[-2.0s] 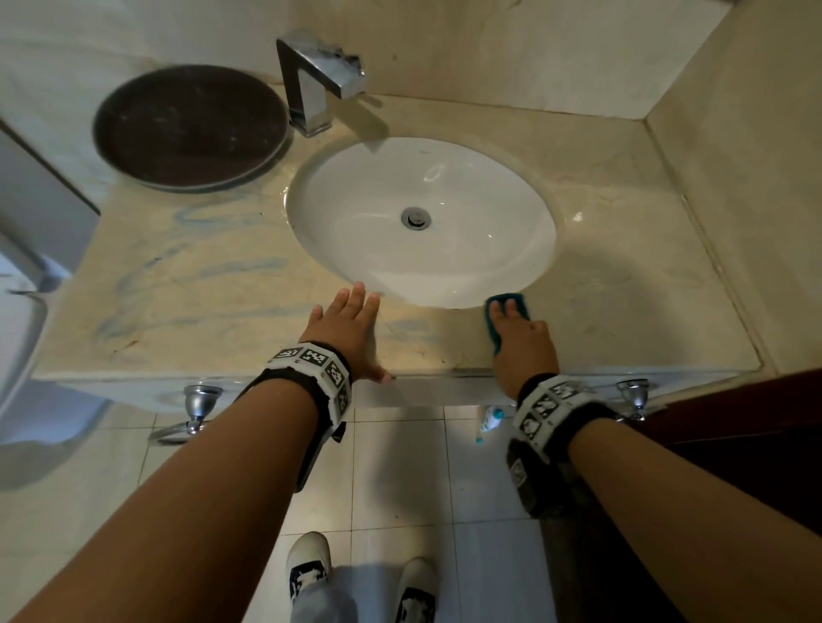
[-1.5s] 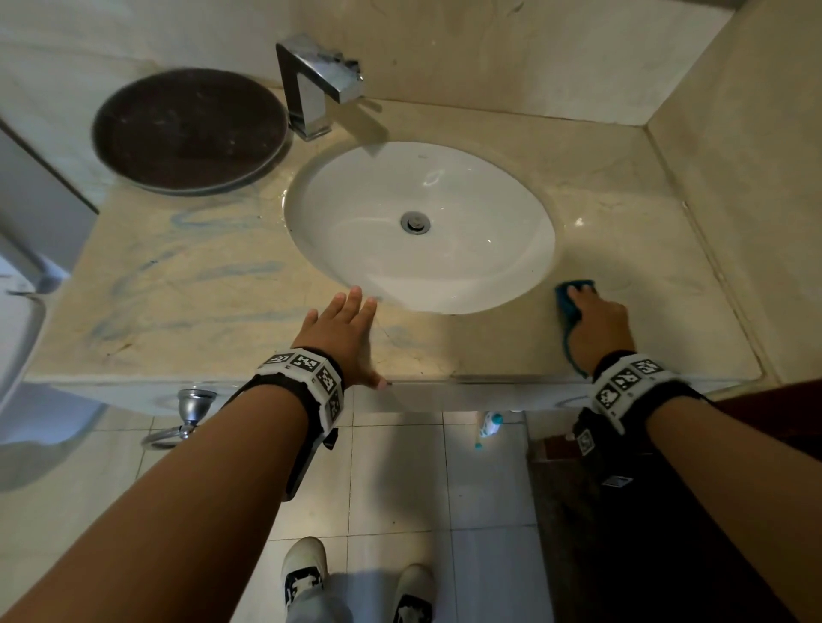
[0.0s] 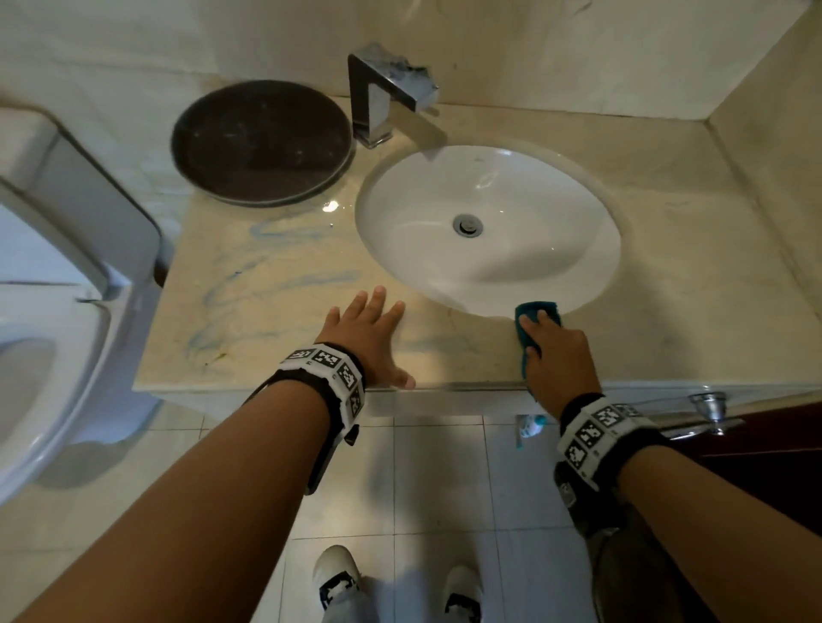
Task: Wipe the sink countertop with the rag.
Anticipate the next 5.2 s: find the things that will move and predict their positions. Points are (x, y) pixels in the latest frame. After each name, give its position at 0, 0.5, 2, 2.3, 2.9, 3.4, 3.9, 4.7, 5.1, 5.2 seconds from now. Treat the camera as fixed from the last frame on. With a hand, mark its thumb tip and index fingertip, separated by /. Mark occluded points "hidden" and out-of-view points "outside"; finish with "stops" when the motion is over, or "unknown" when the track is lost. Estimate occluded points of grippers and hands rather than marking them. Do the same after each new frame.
teal cleaning rag: (534, 324) (527, 328) (466, 317) (393, 328) (395, 328) (408, 303) (384, 187) (409, 217) (423, 250) (417, 267)
left hand: (414, 383)/(401, 295) (412, 385)/(401, 296) (358, 383)/(337, 295) (357, 383)/(336, 296) (358, 384)/(334, 297) (363, 297)/(350, 257) (371, 194)/(364, 177) (307, 257)/(309, 240) (414, 266)/(403, 242) (405, 268)/(391, 269)
right hand: (528, 349)/(523, 317) (531, 348)/(521, 318) (467, 348)/(458, 304) (406, 351)/(385, 317) (400, 360)/(382, 321) (413, 281)/(401, 259) (421, 199)/(404, 159) (493, 162)/(472, 165) (437, 206)/(410, 200) (446, 213)/(430, 200)

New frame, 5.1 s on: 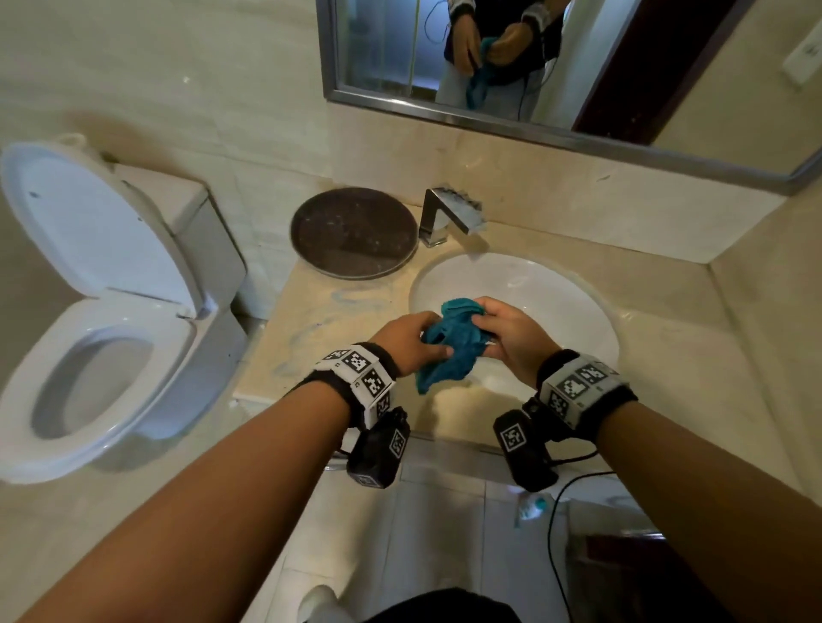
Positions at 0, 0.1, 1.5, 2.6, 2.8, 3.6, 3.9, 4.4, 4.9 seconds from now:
teal cleaning rag: (456, 342) (450, 351) (385, 378) (376, 374) (405, 379) (383, 382) (348, 377) (339, 377) (366, 377)
left hand: (448, 351)/(444, 332) (442, 351)/(433, 349) (398, 404)/(405, 378) (386, 386)/(394, 363) (421, 399)/(435, 372) (395, 397)/(405, 372) (366, 384)/(372, 360) (340, 387)/(351, 362) (374, 391)/(386, 366)
right hand: (470, 317)/(453, 309) (475, 321)/(466, 310) (465, 417)/(485, 387) (432, 413)/(450, 376) (428, 415)/(449, 381) (427, 413)/(450, 381) (426, 413)/(450, 380) (427, 411)/(449, 377) (391, 404)/(412, 366)

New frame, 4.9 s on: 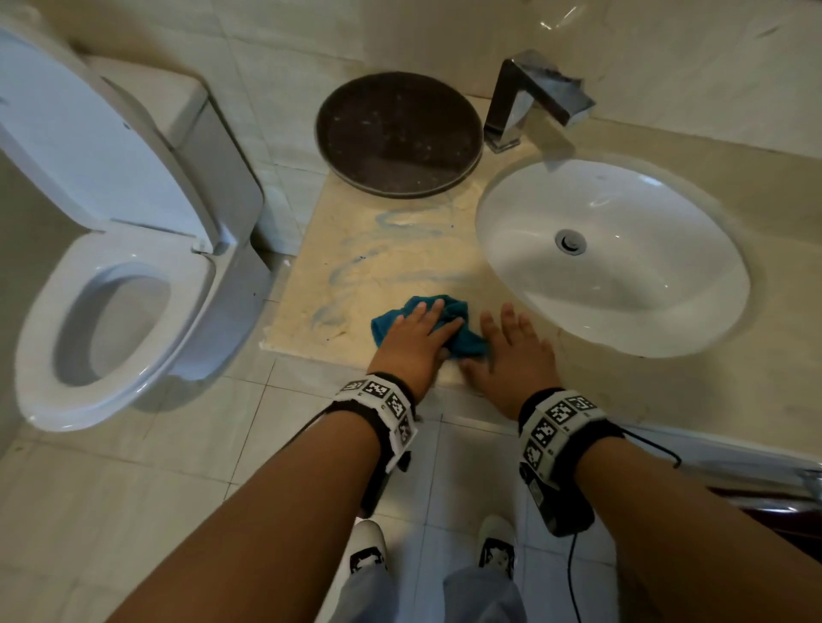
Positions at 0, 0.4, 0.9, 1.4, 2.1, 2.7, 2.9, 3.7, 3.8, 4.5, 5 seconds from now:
teal cleaning rag: (428, 324) (400, 318) (315, 305) (401, 321) (397, 321) (415, 329) (439, 312) (400, 276) (377, 278) (356, 296) (364, 291)
left hand: (439, 342)/(452, 310) (422, 336)/(435, 300) (318, 318)/(333, 286) (416, 332)/(430, 302) (416, 335)/(427, 304) (451, 346)/(467, 319) (468, 337)/(483, 308) (427, 288)/(435, 260) (404, 289)/(412, 261) (359, 300)/(373, 280) (389, 294)/(396, 274)
right hand: (463, 358)/(486, 310) (464, 358)/(485, 310) (460, 357)/(484, 306) (437, 360)/(476, 303) (434, 363)/(474, 302) (464, 363)/(502, 296) (464, 362)/(502, 296) (460, 365)/(508, 295) (460, 365)/(507, 295) (452, 345)/(487, 282) (431, 332)/(462, 271)

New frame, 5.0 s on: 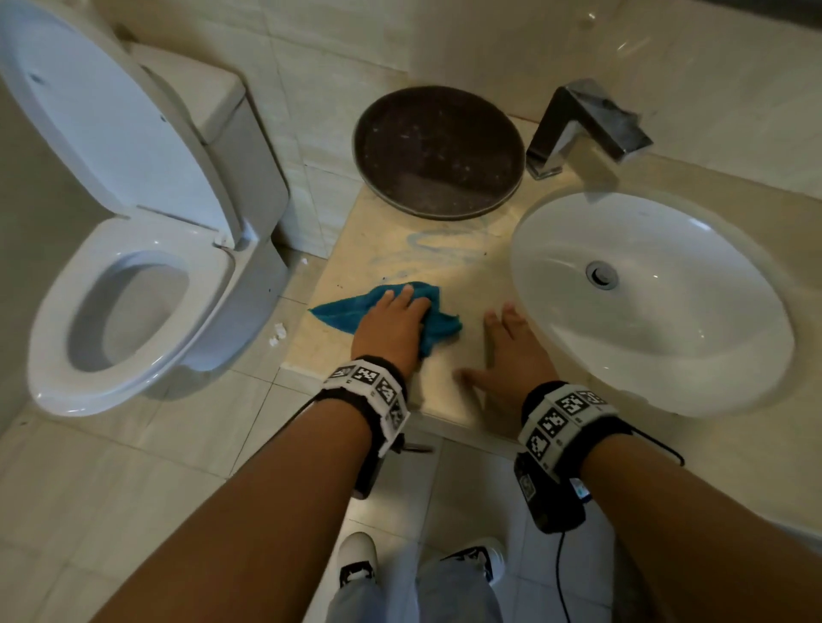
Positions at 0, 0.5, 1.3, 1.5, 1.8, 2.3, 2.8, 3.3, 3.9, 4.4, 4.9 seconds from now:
teal cleaning rag: (388, 315) (431, 314) (371, 297) (389, 303) (395, 297) (423, 299) (374, 288) (395, 289) (457, 305) (416, 281) (383, 262)
left hand: (414, 321)/(423, 300) (445, 331)/(466, 301) (385, 312)/(393, 282) (416, 316)/(427, 284) (414, 312)/(421, 282) (454, 324)/(467, 294) (389, 304)/(406, 280) (414, 297)/(425, 273) (458, 325)/(472, 292) (427, 303)/(434, 264) (384, 285)/(401, 248)

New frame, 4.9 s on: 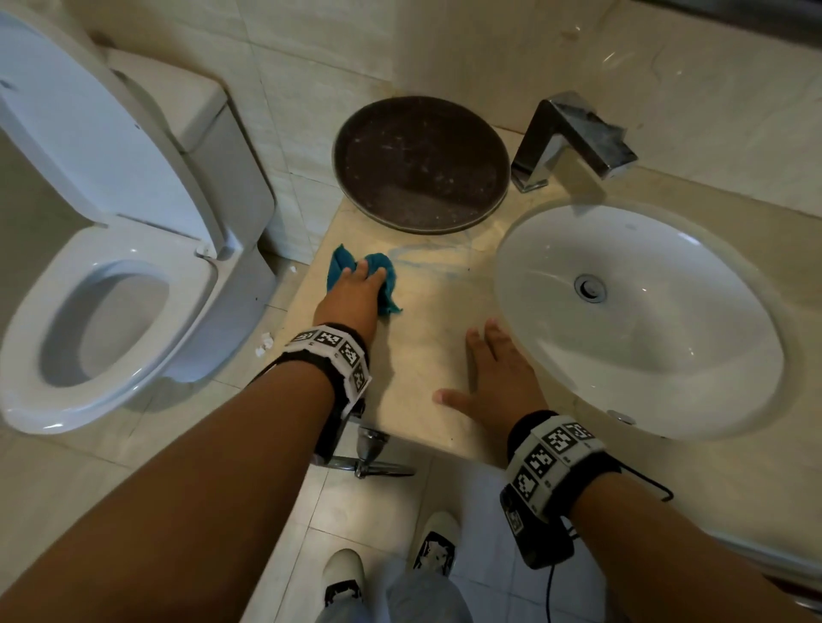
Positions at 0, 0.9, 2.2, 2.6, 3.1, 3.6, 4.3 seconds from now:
teal cleaning rag: (362, 277) (454, 278) (456, 292) (469, 262) (354, 262) (406, 327) (434, 367)
left hand: (363, 302)/(382, 263) (450, 304)/(474, 276) (462, 313)/(483, 286) (481, 288)/(492, 255) (358, 282)/(369, 247) (408, 348)/(432, 318) (441, 396)/(462, 355)
right hand: (433, 391)/(473, 321) (430, 392)/(477, 294) (437, 403)/(486, 308) (436, 404)/(483, 304) (440, 405)/(485, 309) (439, 404)/(485, 311) (501, 386)/(485, 341)

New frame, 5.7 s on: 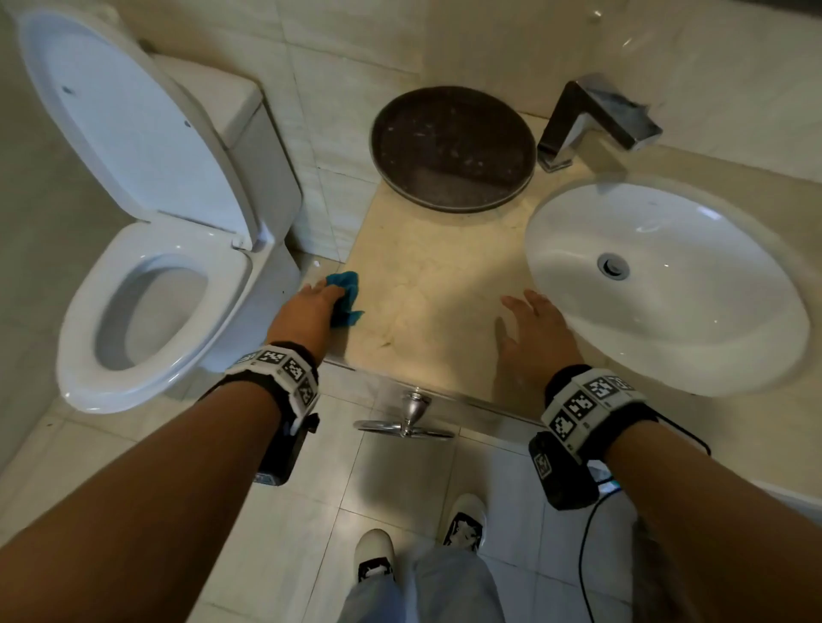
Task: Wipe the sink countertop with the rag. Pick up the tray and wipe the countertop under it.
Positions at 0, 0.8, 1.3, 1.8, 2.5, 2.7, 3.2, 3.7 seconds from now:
teal cleaning rag: (342, 297) (364, 270) (367, 257) (449, 246) (519, 192) (563, 131) (546, 74) (508, 85)
left hand: (332, 307)/(343, 281) (355, 284)/(361, 253) (377, 270)/(385, 249) (461, 256)/(471, 244) (523, 168)/(518, 137) (570, 103)/(572, 63) (493, 25)/outside outside
right hand: (502, 324)/(505, 292) (475, 323)/(488, 279) (475, 325)/(488, 278) (474, 325)/(504, 268) (541, 197)/(527, 158) (578, 115)/(569, 93) (624, 22)/(612, 1) (647, 40)/(611, 45)

